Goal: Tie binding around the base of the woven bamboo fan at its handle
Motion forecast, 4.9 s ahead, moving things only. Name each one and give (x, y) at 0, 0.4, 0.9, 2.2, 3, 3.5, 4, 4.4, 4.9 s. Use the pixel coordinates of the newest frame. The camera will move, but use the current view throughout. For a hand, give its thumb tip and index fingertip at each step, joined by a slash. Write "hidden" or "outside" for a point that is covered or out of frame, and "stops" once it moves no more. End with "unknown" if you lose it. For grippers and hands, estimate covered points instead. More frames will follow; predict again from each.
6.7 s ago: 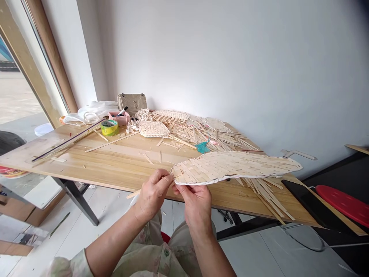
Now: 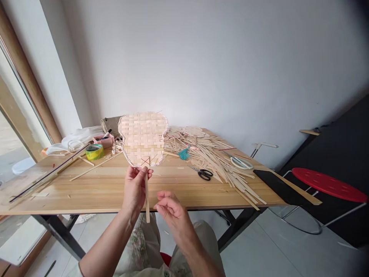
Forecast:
woven bamboo fan with handle: (144, 141) (130, 140) (138, 118) (155, 122) (131, 146) (140, 142) (147, 123) (130, 134) (130, 133)
short thin bamboo sliver: hidden hidden (176, 180) (181, 181) hidden hidden (185, 168) (176, 172) (166, 176)
left hand: (148, 167)/(143, 166) (152, 170)/(149, 169) (152, 159)/(149, 158) (149, 164)/(151, 170) (151, 168)/(150, 179) (152, 167)/(157, 171) (153, 164)/(155, 166) (155, 152)/(154, 150) (146, 152)/(148, 151)
right hand: (158, 203)/(158, 209) (160, 200)/(160, 206) (181, 183)/(183, 190) (172, 182)/(171, 185) (174, 194)/(169, 196) unknown

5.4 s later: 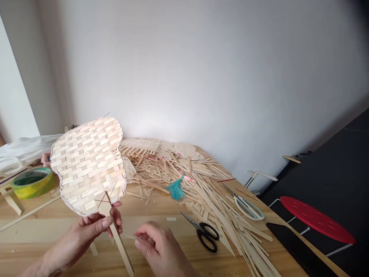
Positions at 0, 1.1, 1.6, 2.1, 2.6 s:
woven bamboo fan with handle: (91, 167) (117, 159) (120, 174) (118, 172) (116, 170)
short thin bamboo sliver: (133, 237) (143, 243) stops
left hand: (112, 218)/(120, 213) (95, 255)/(105, 258) (111, 234)/(123, 235) (108, 232)/(121, 230) (107, 229)/(120, 228)
right hand: (139, 243)/(132, 244) (161, 180)/(162, 188) (160, 189)/(160, 192) unknown

